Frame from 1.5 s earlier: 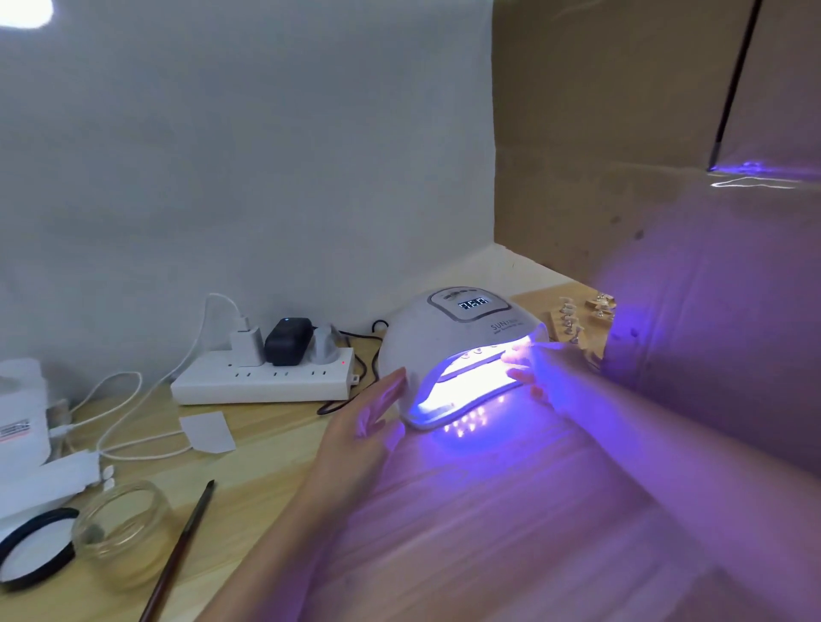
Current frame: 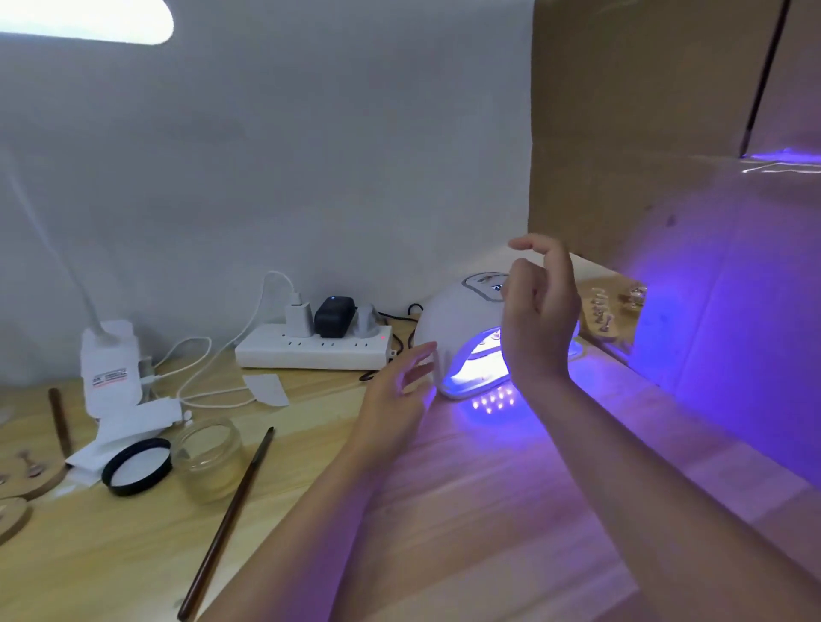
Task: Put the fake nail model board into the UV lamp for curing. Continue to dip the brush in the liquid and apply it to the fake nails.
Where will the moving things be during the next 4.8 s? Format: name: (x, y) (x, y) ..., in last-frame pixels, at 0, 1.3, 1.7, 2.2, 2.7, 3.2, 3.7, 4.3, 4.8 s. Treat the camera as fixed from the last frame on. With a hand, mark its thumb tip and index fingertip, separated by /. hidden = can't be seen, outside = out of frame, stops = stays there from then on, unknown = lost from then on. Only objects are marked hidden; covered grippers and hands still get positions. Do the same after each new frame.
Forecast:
brown-handled nail brush: (228, 521) (283, 477) (309, 468) (330, 337) (288, 342) (269, 356) (327, 343) (259, 466) (236, 518)
wooden fake nail model board: (8, 516) outside outside (155, 553) (130, 569) (80, 606) outside stops
fake nail on a small metal stand: hidden (65, 564) (65, 564) (65, 564) (65, 564) (39, 576) (47, 569) (48, 579) (51, 580)
left hand: (423, 385)/(439, 340) outside outside (110, 581)/(109, 523) (103, 578)/(92, 531) (83, 587)/(71, 560) (72, 574)/(69, 568) (67, 581)/(57, 580) (62, 581)/(67, 564)
right hand: (517, 270)/(500, 249) (217, 495)/(240, 507) (241, 485)/(229, 501) (254, 351)/(242, 352) (199, 334)/(218, 387) (181, 358)/(198, 409) (267, 333)/(261, 377) (51, 497)/(28, 554) (15, 576)/outside

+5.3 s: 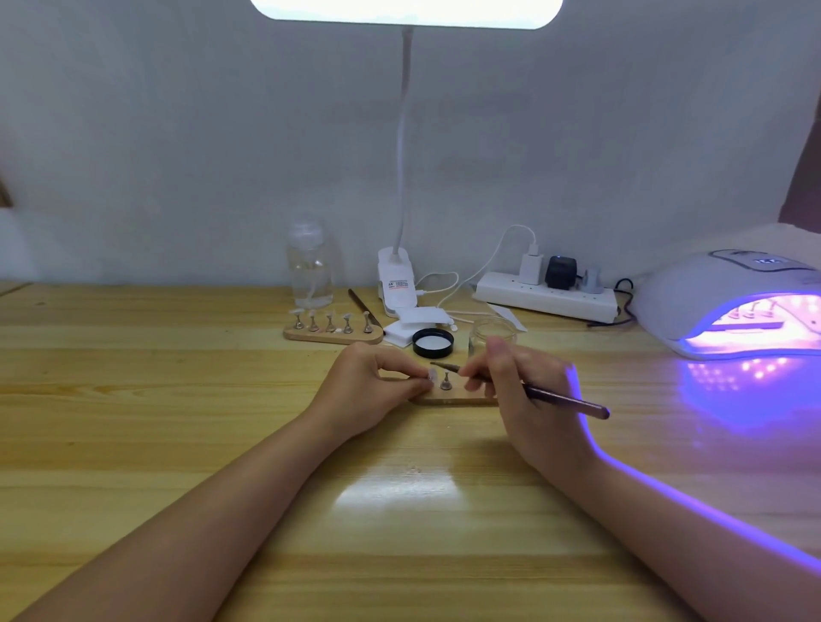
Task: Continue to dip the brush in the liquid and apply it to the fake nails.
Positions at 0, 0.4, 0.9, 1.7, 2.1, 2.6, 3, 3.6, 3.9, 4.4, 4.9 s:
right hand: (494, 338)/(458, 378) (489, 341)/(460, 385) (469, 334)/(456, 368) (473, 334)/(459, 374) (482, 334)/(464, 378) (485, 335)/(463, 384) (485, 338)/(457, 373) (479, 341)/(456, 379) (478, 341)/(458, 385) (477, 340)/(452, 377) (485, 340)/(457, 374)

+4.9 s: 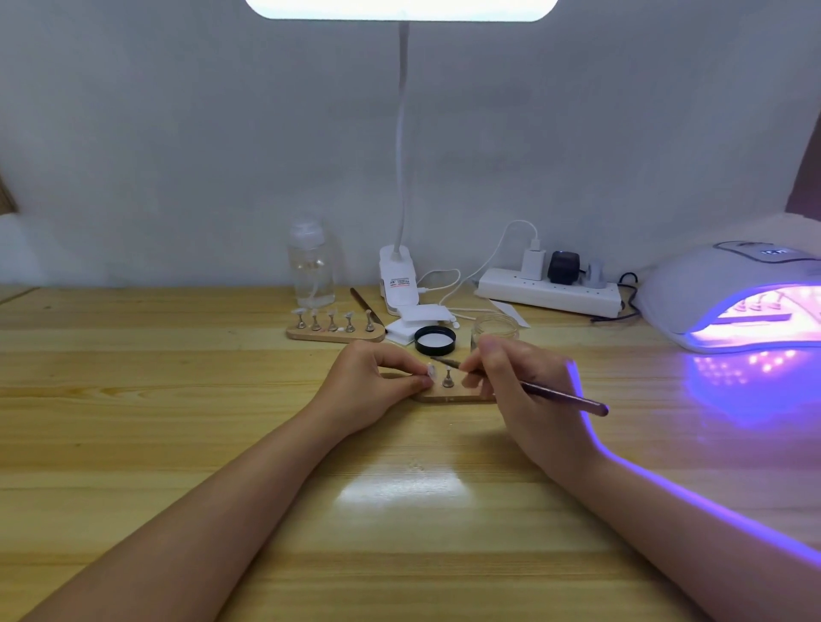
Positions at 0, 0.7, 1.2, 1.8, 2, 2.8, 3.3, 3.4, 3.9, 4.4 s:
brown-handled nail brush: (518, 383) (521, 387) (514, 383) (533, 382) (535, 378) (525, 372) (517, 395) (522, 389) (521, 387) (510, 383)
fake nail on a small metal stand: (431, 373) (431, 374) (429, 374) (428, 369) (426, 365) (424, 358) (428, 361) (427, 359) (430, 366) (430, 373)
left hand: (431, 378)/(434, 370) (431, 379)/(435, 372) (431, 378)/(432, 371) (430, 377)/(432, 370) (427, 372)/(434, 359) (427, 362)/(434, 349) (426, 365)/(433, 360) (422, 367)/(430, 358) (424, 370)/(436, 359) (427, 376)/(436, 369)
right hand: (485, 337)/(457, 371) (486, 337)/(458, 380) (473, 333)/(457, 373) (497, 330)/(471, 374) (502, 326)/(471, 364) (475, 335)/(467, 354) (469, 346)/(453, 388) (482, 338)/(459, 379) (470, 339)/(454, 382) (464, 335)/(454, 376)

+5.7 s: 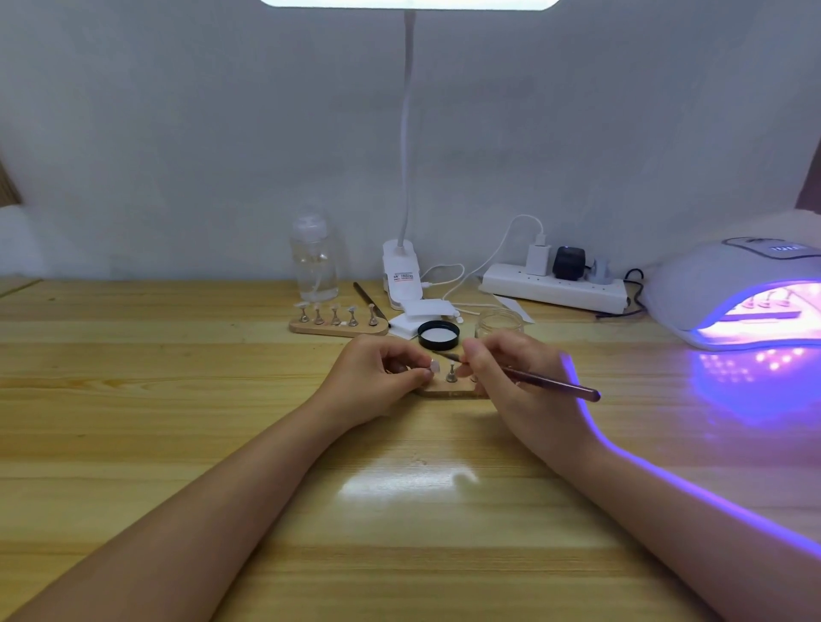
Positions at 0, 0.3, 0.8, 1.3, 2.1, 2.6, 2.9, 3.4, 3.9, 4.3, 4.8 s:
right hand: (463, 336)/(459, 369) (480, 327)/(460, 370) (482, 325)/(464, 370) (483, 324)/(463, 367) (483, 325)/(463, 368) (477, 328)/(463, 373) (472, 332)/(461, 379) (481, 333)/(459, 377) (483, 329)/(463, 372) (487, 319)/(469, 367) (481, 329)/(463, 369)

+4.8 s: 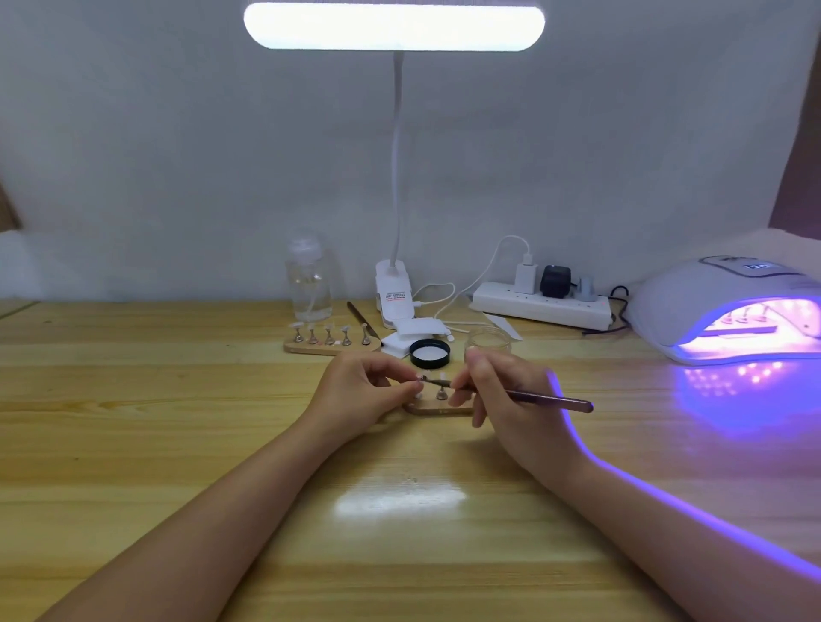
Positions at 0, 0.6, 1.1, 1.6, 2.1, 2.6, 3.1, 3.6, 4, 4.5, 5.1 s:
left hand: (423, 383)/(424, 378) (415, 381)/(427, 375) (417, 380)/(429, 361) (415, 387)/(427, 368) (421, 385)/(428, 362) (416, 381)/(425, 365) (420, 373)/(414, 374) (422, 379)/(415, 380) stops

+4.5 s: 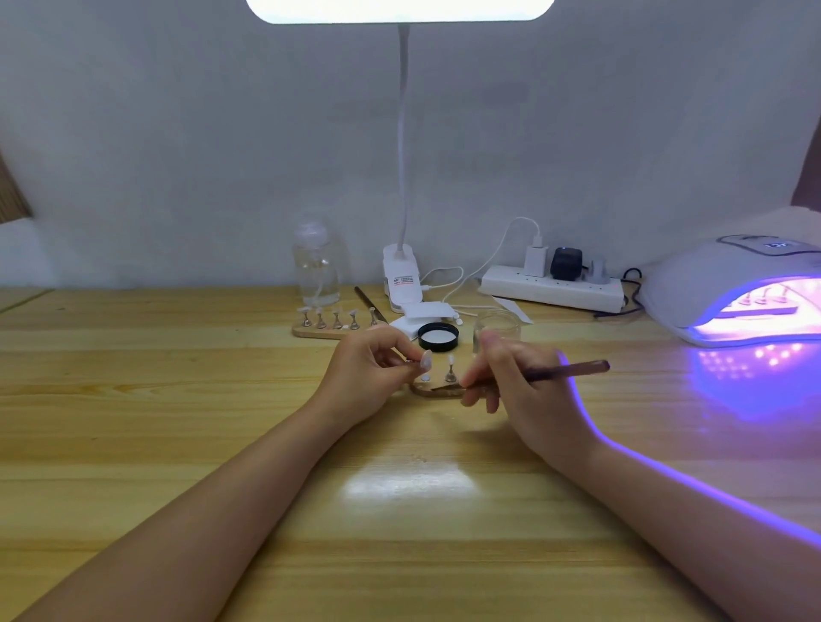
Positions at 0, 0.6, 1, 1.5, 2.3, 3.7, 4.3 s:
right hand: (485, 328)/(456, 374) (487, 324)/(457, 361) (482, 325)/(456, 370) (476, 329)/(455, 374) (469, 329)/(448, 374) (485, 325)/(457, 355) (480, 317)/(457, 353)

